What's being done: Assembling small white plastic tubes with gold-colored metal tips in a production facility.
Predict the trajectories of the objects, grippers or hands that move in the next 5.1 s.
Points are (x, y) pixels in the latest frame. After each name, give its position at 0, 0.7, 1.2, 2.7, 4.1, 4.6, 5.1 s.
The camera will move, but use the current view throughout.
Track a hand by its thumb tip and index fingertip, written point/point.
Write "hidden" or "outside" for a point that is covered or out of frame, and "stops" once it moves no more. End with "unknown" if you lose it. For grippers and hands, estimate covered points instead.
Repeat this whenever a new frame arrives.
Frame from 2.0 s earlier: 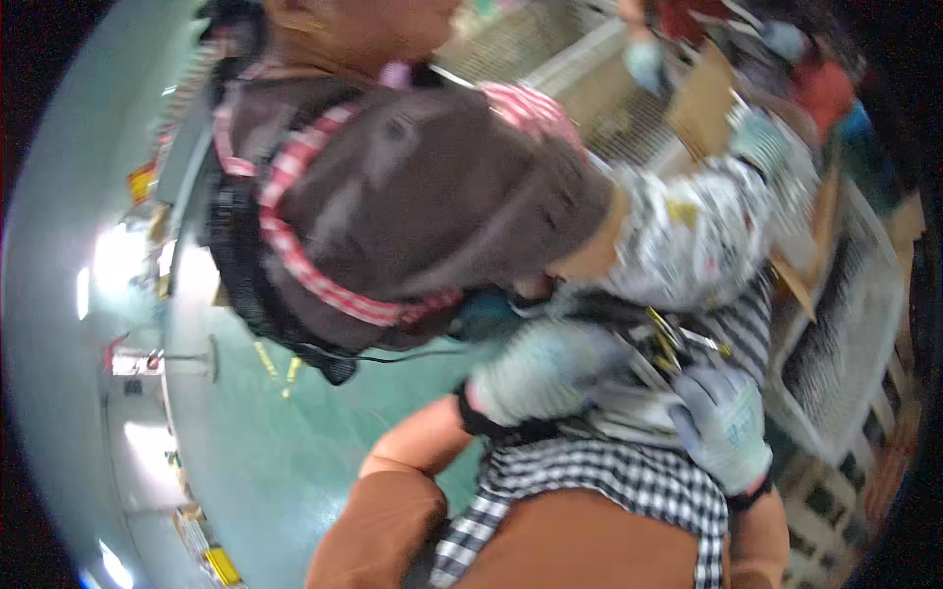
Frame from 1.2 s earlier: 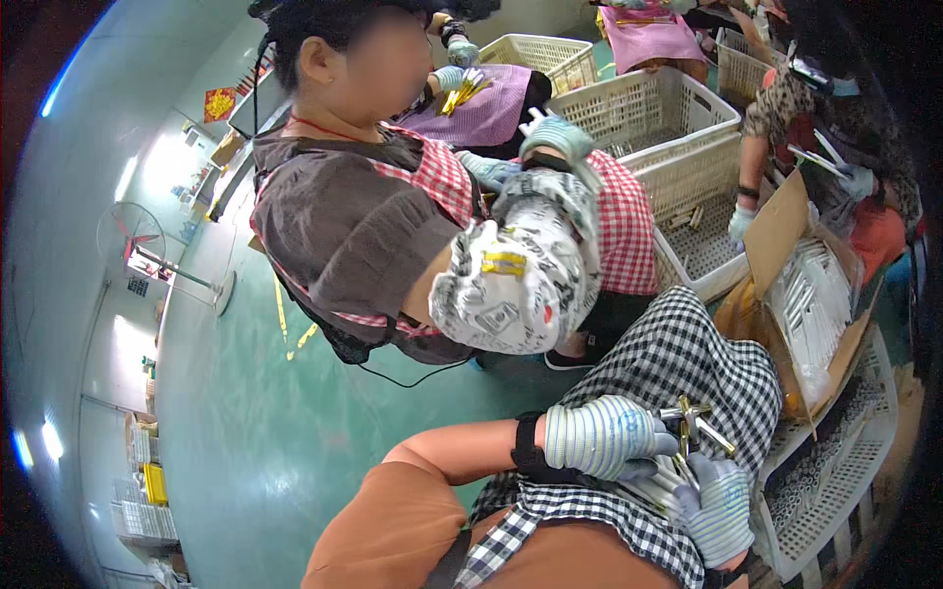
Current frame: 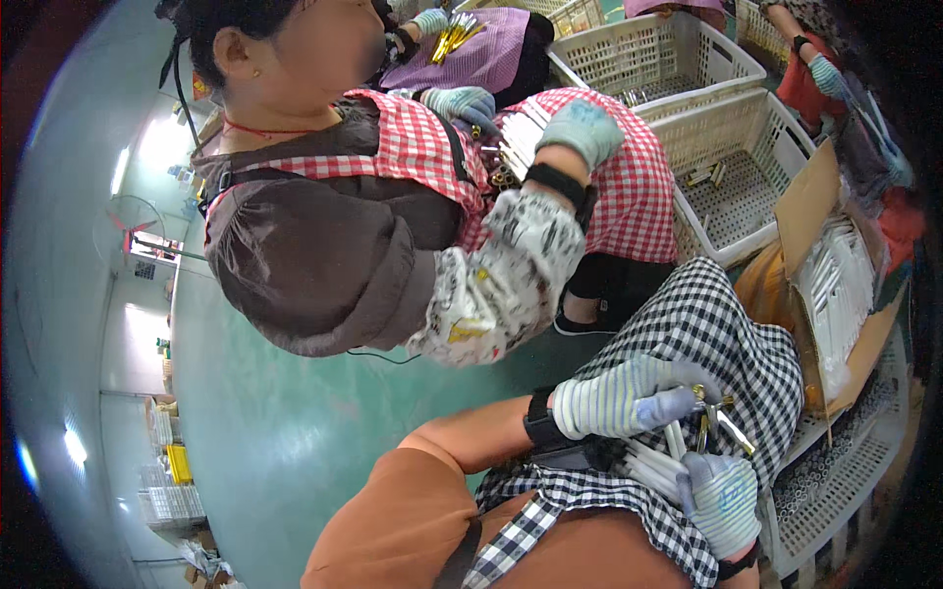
white plastic tube: (726, 478) (725, 478) (712, 497) (665, 506) hidden hidden hidden
silver cap with gold tip: (695, 393) (708, 453) hidden hidden hidden hidden hidden
silver cap with gold tip: hidden hidden hidden hidden hidden (581, 258) (715, 363)
left hand: (690, 412)/(710, 400) (682, 461)/(713, 455) (677, 492)/(700, 478) (610, 469)/(638, 461) (680, 463)/(722, 443) (581, 288)/(597, 266) (698, 378)/(719, 351)
right hand: (681, 482)/(689, 462) (732, 501)/(744, 473) (723, 517)/(735, 494) (700, 511)/(705, 493) (692, 465)/(703, 455) (704, 460)/(715, 437) (738, 462)/(745, 450)

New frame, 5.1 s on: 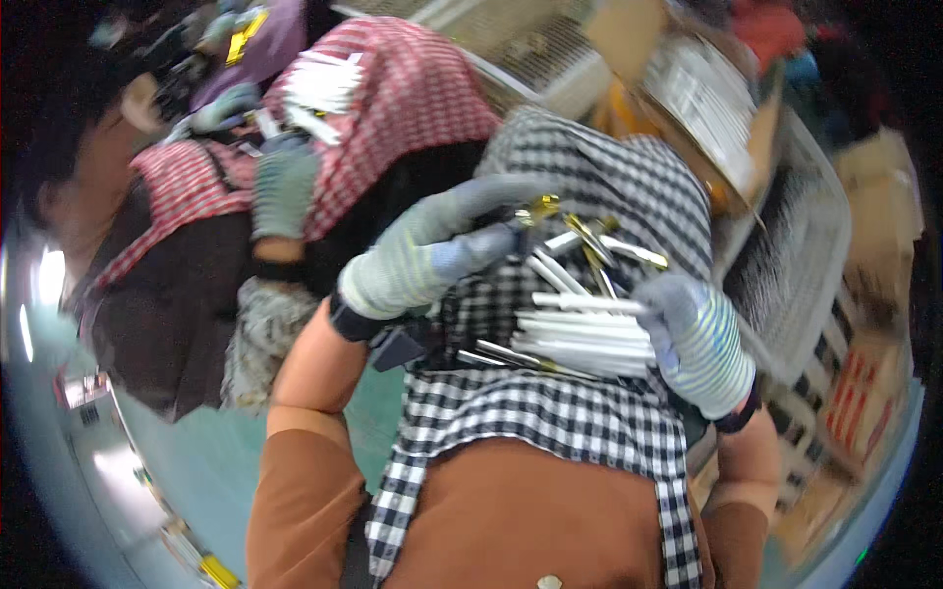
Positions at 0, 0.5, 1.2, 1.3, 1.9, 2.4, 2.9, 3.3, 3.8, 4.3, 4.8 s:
silver cap with gold tip: (532, 214) (552, 292) (526, 373) (526, 373) hidden hidden hidden hidden hidden hidden hidden
white plastic tube: (589, 303) (609, 316) (564, 381) (599, 370) (599, 370) (599, 370) (599, 370) (599, 370) hidden hidden hidden
silver cap with gold tip: (589, 240) (589, 240) (589, 240) (589, 240) (589, 240) (591, 264) (507, 472) (549, 261) (549, 316) (525, 372) hidden
white plastic tube: (565, 274) (565, 274) (565, 274) (565, 274) (573, 271) (699, 260) (720, 268) (605, 279) (592, 321) (567, 381) hidden
left hand: (508, 239)/(537, 199) (553, 312)/(560, 279) (509, 390)/(533, 364) (504, 388)/(530, 364) (554, 224)/(563, 191) (561, 280)/(571, 246) (514, 448)/(548, 434) (541, 272)/(555, 251) (530, 323)/(552, 301) (511, 386)/(532, 353) (501, 212)/(508, 195)
right hand: (643, 317)/(642, 299) (685, 350)/(674, 312) (612, 371)/(635, 358) (612, 357)/(632, 343) (591, 296)/(593, 282) (683, 275)/(681, 241) (718, 277)/(698, 248) (655, 295)/(634, 254) (647, 337)/(624, 297) (596, 371)/(595, 352) (573, 303)/(576, 284)

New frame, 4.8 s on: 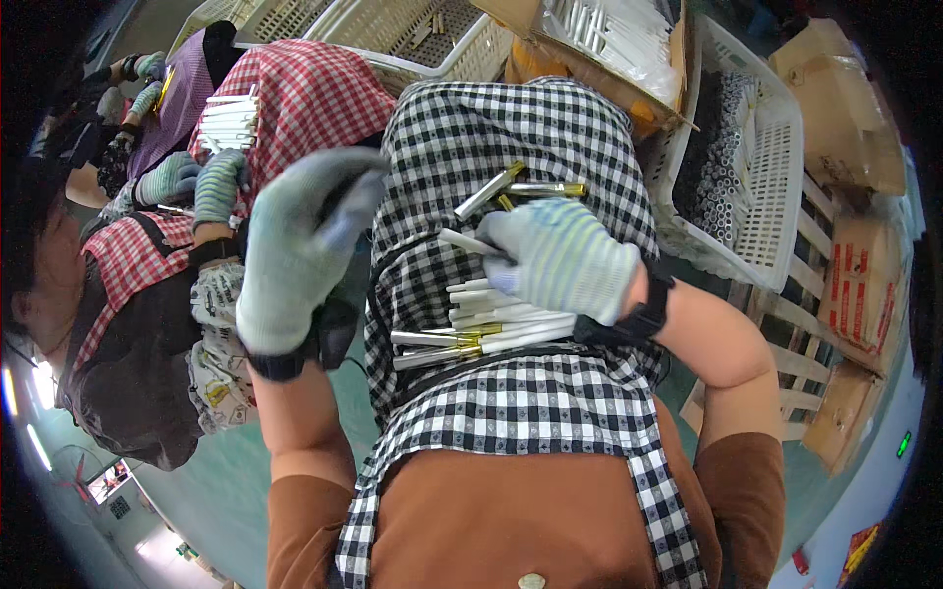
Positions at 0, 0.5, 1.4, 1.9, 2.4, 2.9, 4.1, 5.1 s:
silver cap with gold tip: (547, 188) (526, 204) (477, 240) (486, 350) hidden hidden hidden hidden
white plastic tube: (470, 243) (626, 206) (553, 239) (539, 352) hidden hidden hidden hidden
bunch of assembled gold-tipped tubes: hidden hidden hidden hidden (508, 343) (509, 338) (408, 173) (509, 76)
left hand: (383, 191)/(388, 172) (486, 188)/(497, 172) (471, 246)/(482, 218) (480, 366)/(487, 340) (437, 361)/(451, 323) (454, 349)/(461, 318) (427, 334)/(443, 279) (532, 232)/(554, 145)
right hand: (499, 262)/(499, 242) (701, 233)/(666, 201) (639, 268)/(602, 216) (581, 362)/(568, 342) (599, 351)/(581, 329) (595, 338)/(591, 324) (595, 297)/(594, 268) outside

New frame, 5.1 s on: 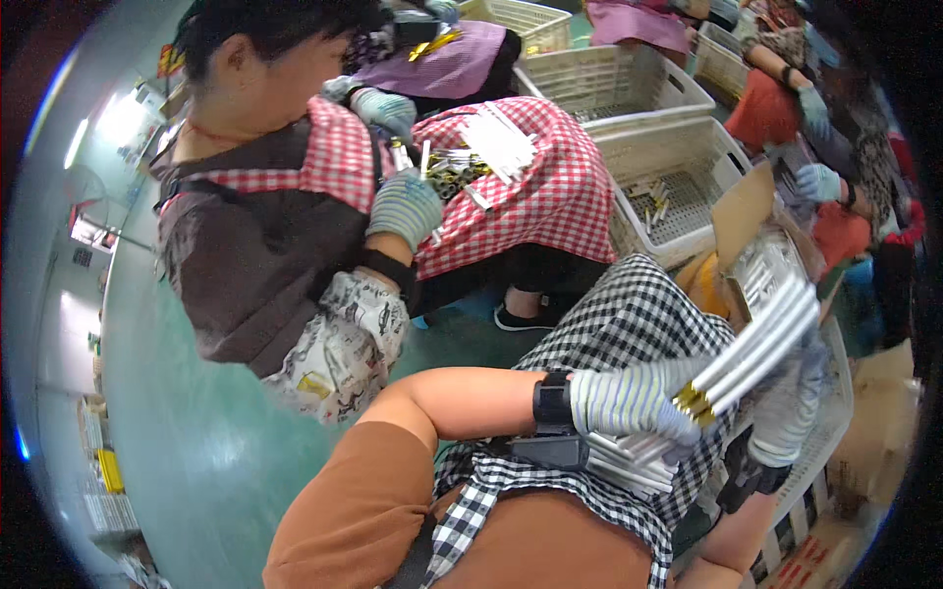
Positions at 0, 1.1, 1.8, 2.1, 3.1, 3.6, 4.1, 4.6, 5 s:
bunch of assembled gold-tipped tubes: (746, 355) (758, 481) hidden hidden hidden hidden hidden hidden hidden
left hand: (702, 445)/(730, 402) (657, 302)/(666, 288) (659, 305)/(669, 292) (658, 306)/(668, 294) (680, 320)/(689, 321) (682, 325)/(693, 327) (680, 325)/(694, 318) (677, 155)/(673, 149) (683, 126)/(674, 118)
right hand: (815, 342)/(795, 303) (763, 479)/(759, 478) (762, 453)/(762, 462) (764, 434)/(776, 465) (790, 426)/(815, 426) (786, 384)/(821, 371) (701, 386)/(720, 343) (713, 386)/(726, 354) (722, 400)/(732, 368)

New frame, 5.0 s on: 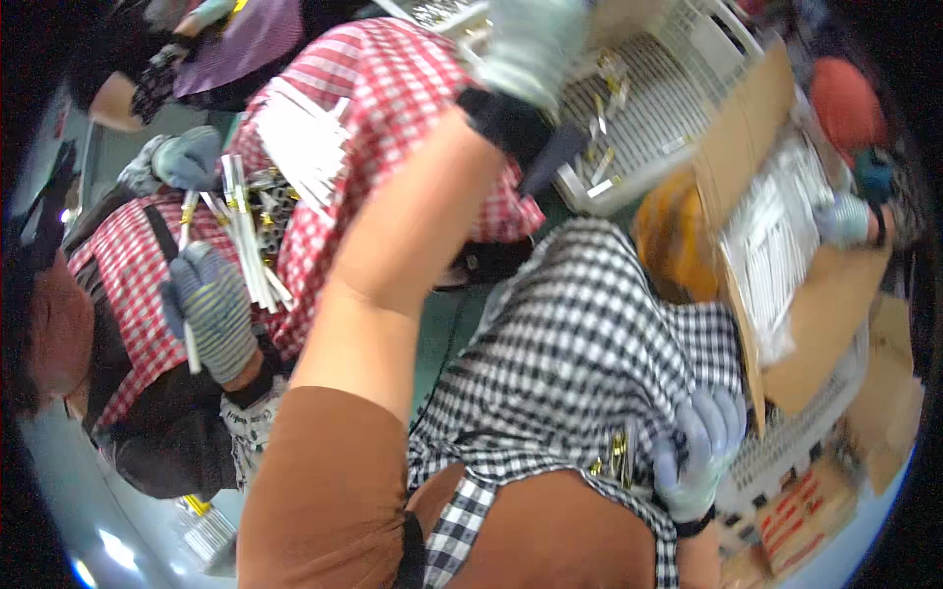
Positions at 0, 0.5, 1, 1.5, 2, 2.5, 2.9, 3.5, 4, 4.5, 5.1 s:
handful of gold-tipped silver caps: (604, 96) (604, 96) (604, 96) (604, 96) (600, 87) (597, 80) (595, 76) (589, 88) (576, 102) hidden hidden
left hand: outside (509, 5)/outside (610, 45)/(592, 44) (618, 105)/(617, 72) (505, 139)/(504, 113) (659, 39)/(648, 21) (603, 92)/(578, 61) (584, 81)/(570, 75) (558, 97)/(557, 95) (539, 144)/(542, 135) (592, 142)/(592, 129)
right hand: (669, 439)/(688, 408) (673, 422)/(692, 383) (672, 435)/(690, 410) (666, 454)/(690, 431) (689, 436)/(709, 402) (672, 449)/(689, 423) (652, 467)/(674, 443) (655, 460)/(675, 438) (647, 472)/(666, 445) (640, 472)/(660, 447) (635, 463)/(656, 434)

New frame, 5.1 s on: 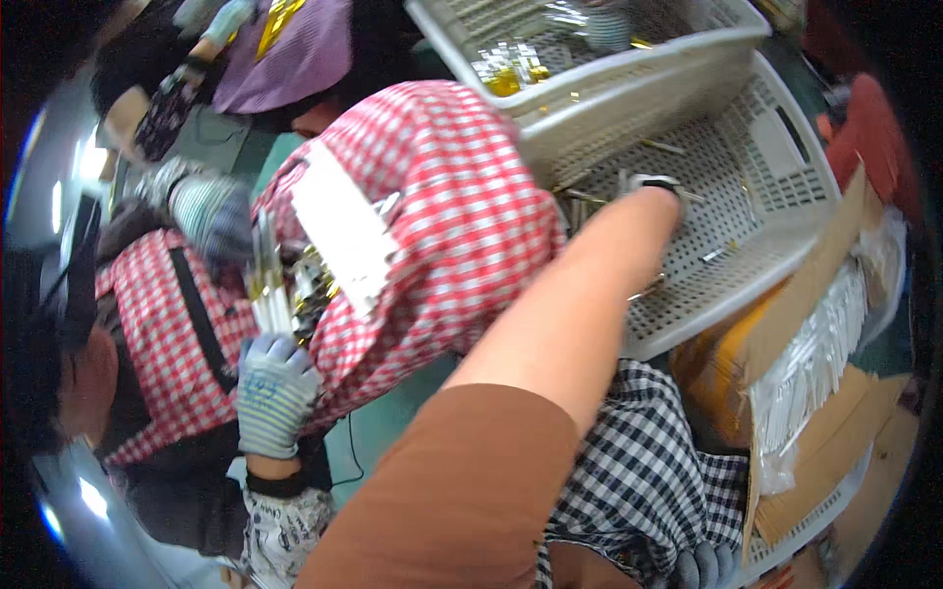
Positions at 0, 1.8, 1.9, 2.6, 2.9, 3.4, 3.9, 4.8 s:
handful of gold-tipped silver caps: hidden (690, 523) (687, 520) (658, 507) (654, 491) stops
silver cap with gold tip: hidden hidden hidden hidden hidden (622, 558) (575, 580) (525, 581)
left hand: (674, 244)/(674, 226) outside/(678, 575) outside/(677, 567) (641, 547)/(694, 548) (592, 551)/(644, 550) (594, 554)/(613, 551) (549, 575)/(580, 575) (512, 582)/(525, 574)
right hand: (665, 570)/(685, 547) (692, 534)/(709, 525) (692, 536)/(709, 526) (607, 574)/(667, 547) (609, 585)/(639, 569) (612, 582)/(622, 579) outside outside

